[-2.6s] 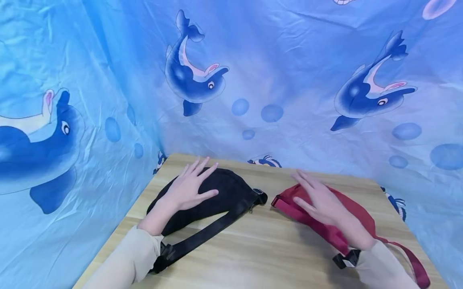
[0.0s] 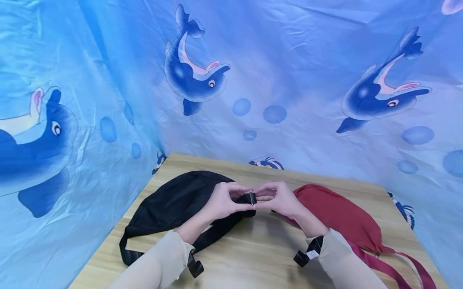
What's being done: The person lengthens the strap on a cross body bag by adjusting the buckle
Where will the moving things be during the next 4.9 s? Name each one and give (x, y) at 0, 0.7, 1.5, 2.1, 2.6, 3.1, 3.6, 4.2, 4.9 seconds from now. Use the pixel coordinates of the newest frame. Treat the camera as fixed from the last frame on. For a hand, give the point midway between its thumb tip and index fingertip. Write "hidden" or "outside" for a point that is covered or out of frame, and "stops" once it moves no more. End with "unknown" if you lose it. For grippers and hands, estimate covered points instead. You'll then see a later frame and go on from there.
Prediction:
left hand: (251, 201) (251, 201) (250, 194) (249, 195) (249, 195) (249, 194) (244, 188) (243, 187) (242, 183)
right hand: (250, 201) (249, 201) (256, 192) (255, 190) (256, 184) (253, 179) (242, 195) (243, 196) (241, 199)

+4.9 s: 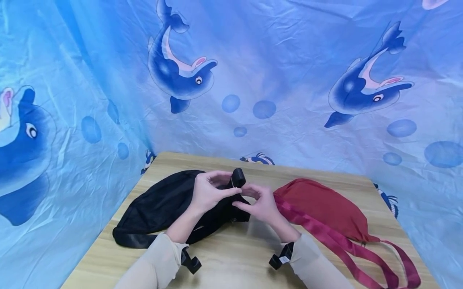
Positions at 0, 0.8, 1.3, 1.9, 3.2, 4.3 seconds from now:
left hand: (232, 182) (230, 185) (235, 193) (235, 193) (226, 182) (230, 185)
right hand: (231, 198) (232, 192) (233, 194) (233, 188) (230, 199) (225, 199)

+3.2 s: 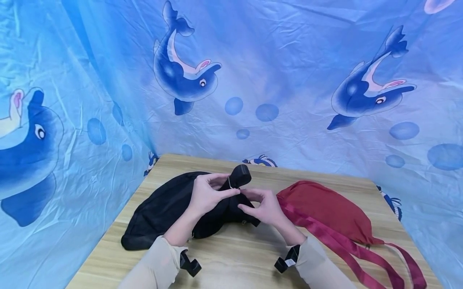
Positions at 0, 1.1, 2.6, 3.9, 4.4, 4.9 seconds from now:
right hand: (234, 200) (230, 200) (237, 178) (237, 177) (232, 196) (231, 199)

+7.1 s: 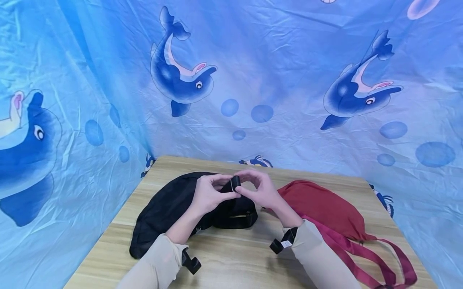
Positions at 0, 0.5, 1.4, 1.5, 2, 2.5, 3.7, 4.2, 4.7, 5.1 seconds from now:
black crossbody bag: (177, 204) (177, 204) (181, 200) (182, 200) (182, 202) (178, 202) (178, 201) (179, 201) (177, 201) (199, 204)
left hand: (232, 186) (232, 187) (232, 187) (231, 187) (230, 185) (224, 178) (224, 177) (225, 179) (222, 177) (195, 168)
right hand: (231, 183) (234, 177) (234, 170) (235, 169) (234, 172) (225, 195) (224, 194) (224, 195) (222, 196) (224, 206)

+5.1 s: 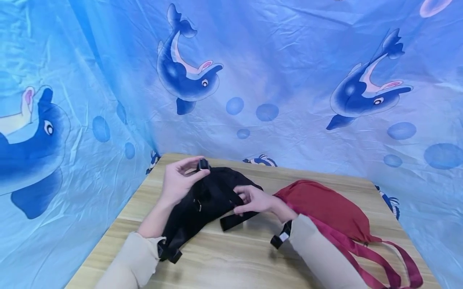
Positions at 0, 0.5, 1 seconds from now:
left hand: (200, 166) (157, 209) unknown
right hand: (228, 204) (262, 149) unknown

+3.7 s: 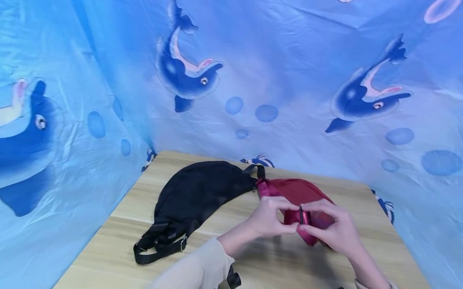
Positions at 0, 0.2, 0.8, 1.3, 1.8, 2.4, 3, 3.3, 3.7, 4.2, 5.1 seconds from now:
red crossbody bag: (302, 197) (300, 199) (303, 204) (306, 207) (305, 210) (303, 218) (304, 222) stops
left hand: (297, 219) (294, 213) (295, 216) (295, 210) (295, 214) (298, 212) (298, 209) (299, 208) (299, 207) (294, 203) (294, 201)
right hand: (299, 221) (297, 216) (296, 218) (299, 212) (297, 216) (302, 210) (304, 203) (304, 203) (307, 205) (307, 213) (298, 211)

